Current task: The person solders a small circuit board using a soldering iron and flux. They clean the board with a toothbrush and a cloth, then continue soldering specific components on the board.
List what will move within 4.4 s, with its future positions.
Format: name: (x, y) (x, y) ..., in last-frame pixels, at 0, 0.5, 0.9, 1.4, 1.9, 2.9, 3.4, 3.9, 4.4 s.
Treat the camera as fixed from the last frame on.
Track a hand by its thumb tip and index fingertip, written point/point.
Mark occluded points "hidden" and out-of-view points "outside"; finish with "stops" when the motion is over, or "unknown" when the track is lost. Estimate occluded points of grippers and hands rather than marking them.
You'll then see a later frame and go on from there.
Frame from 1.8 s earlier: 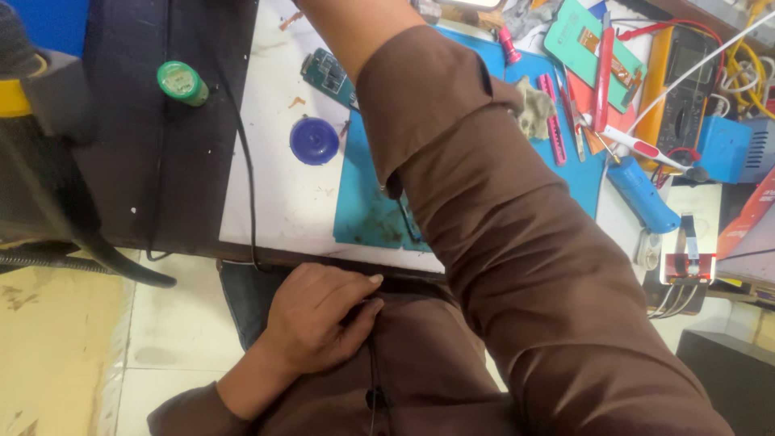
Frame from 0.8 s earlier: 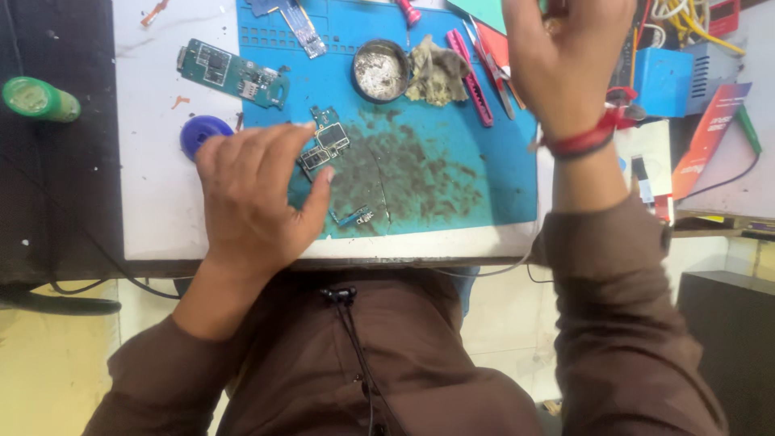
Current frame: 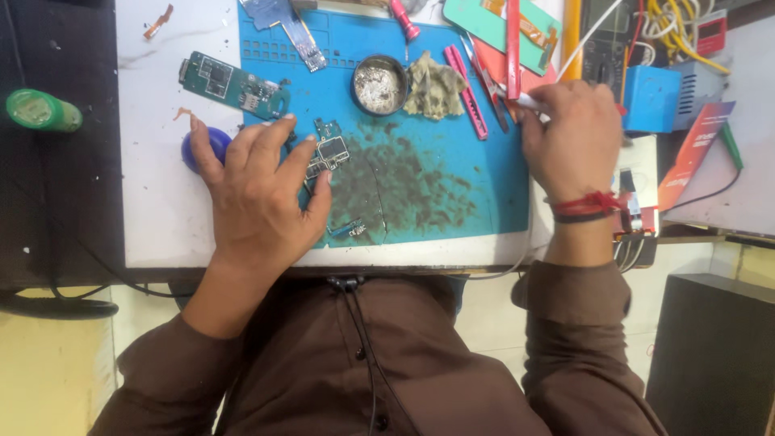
white and red toothbrush: (567, 107) (591, 148) (409, 206) (371, 201) (379, 162) (369, 160) (373, 163) (371, 172) (449, 127)
left hand: (324, 179)/(308, 147) (337, 183)/(320, 144) (353, 202)/(358, 177) (358, 212)/(340, 149) (341, 202)/(311, 152) (355, 220)/(311, 150) stops
right hand: (525, 113)/(535, 106) (585, 144)/(608, 141) (461, 213)/(460, 194) (389, 201)/(382, 186) (396, 169)/(382, 157) (386, 168)/(366, 156) (388, 173)/(379, 163) (380, 176)/(375, 170) (444, 130)/(443, 118)

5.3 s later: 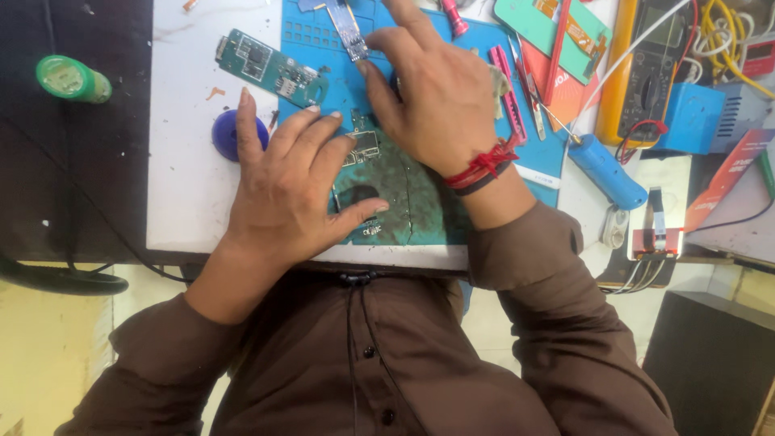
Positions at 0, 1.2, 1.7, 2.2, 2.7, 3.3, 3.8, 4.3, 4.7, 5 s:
stained beige cloth: (499, 85) (499, 85) (499, 85) (499, 85) (499, 85) (503, 84) (398, 262) (395, 252) (435, 248) (469, 210)
small L-shaped circuit board: (362, 148) (353, 163) (363, 175) (362, 168) (363, 167) (364, 165) (366, 159) stops
round metal flux tin: (420, 82) (420, 82) (435, 74) (448, 64) stops
left hand: (383, 205)/(344, 142) (372, 204)/(353, 162) (365, 199)/(360, 137) (362, 195)/(357, 140) (367, 197)/(352, 139) (369, 194)/(352, 137) (393, 269)/(386, 228) (386, 255)/(385, 239) (409, 243)/(394, 245) (395, 232)/(380, 216)
right hand: (368, 73)/(378, 51) (403, 31)/(422, 6) (414, 91)/(422, 74) (482, 145)/(493, 132) (495, 151)/(507, 140) (514, 92)/(522, 94) (414, 256)/(411, 253) (393, 281)/(396, 216) (423, 248)/(413, 240) (445, 203)/(441, 184)

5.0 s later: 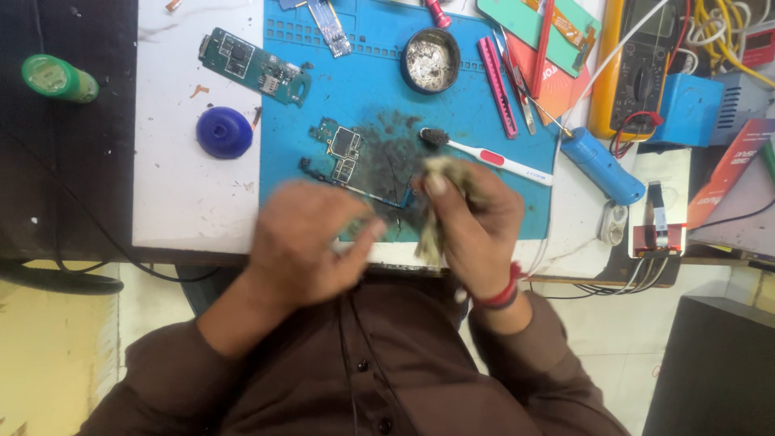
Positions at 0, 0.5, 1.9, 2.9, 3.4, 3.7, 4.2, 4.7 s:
stained beige cloth: (441, 200) (367, 153) (361, 139) (359, 144) (359, 147) (363, 130) (378, 146) (360, 154)
small L-shaped circuit board: (344, 155) (340, 144) (341, 139) (346, 134) (345, 140) stops
left hand: (379, 227)/(363, 211) (358, 183)/(338, 123) (360, 178)/(341, 114) (361, 178)/(343, 116) (357, 182)/(341, 119) stops
right hand: (428, 196)/(423, 178) (386, 163)/(360, 139) (379, 156)/(358, 126) (377, 166)/(359, 127) (376, 164)/(357, 129) (383, 148)/(366, 112) (397, 162)/(372, 128) (380, 166)/(354, 138)

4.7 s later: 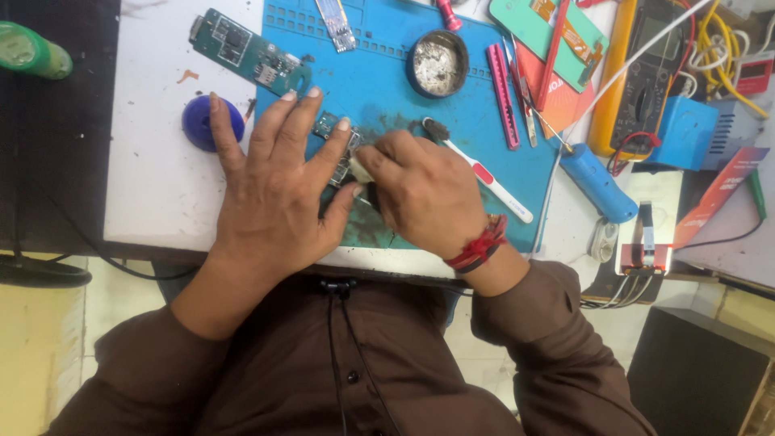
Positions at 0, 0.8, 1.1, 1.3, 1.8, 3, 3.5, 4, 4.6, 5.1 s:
stained beige cloth: (361, 166) (556, 72) stops
small L-shaped circuit board: (343, 155) (350, 149) (340, 154) (340, 154) (340, 154) (340, 154) (350, 146) stops
dark grey corded soldering iron: hidden hidden hidden hidden hidden (460, 200) (450, 220) (432, 223) stops
left hand: (354, 189)/(340, 128) (341, 179)/(346, 114) (306, 165)/(284, 102) (81, 9)/outside (56, 80)/(41, 65) outside/(438, 395) (353, 196)/(347, 176) (356, 188)/(348, 162) stops
right hand: (380, 180)/(357, 151) (462, 165)/(485, 135) (436, 170)/(459, 147) (426, 170)/(443, 153) (421, 172)/(432, 160) (440, 172)/(439, 165) (431, 208)/(434, 189) (404, 206)/(414, 196) stops

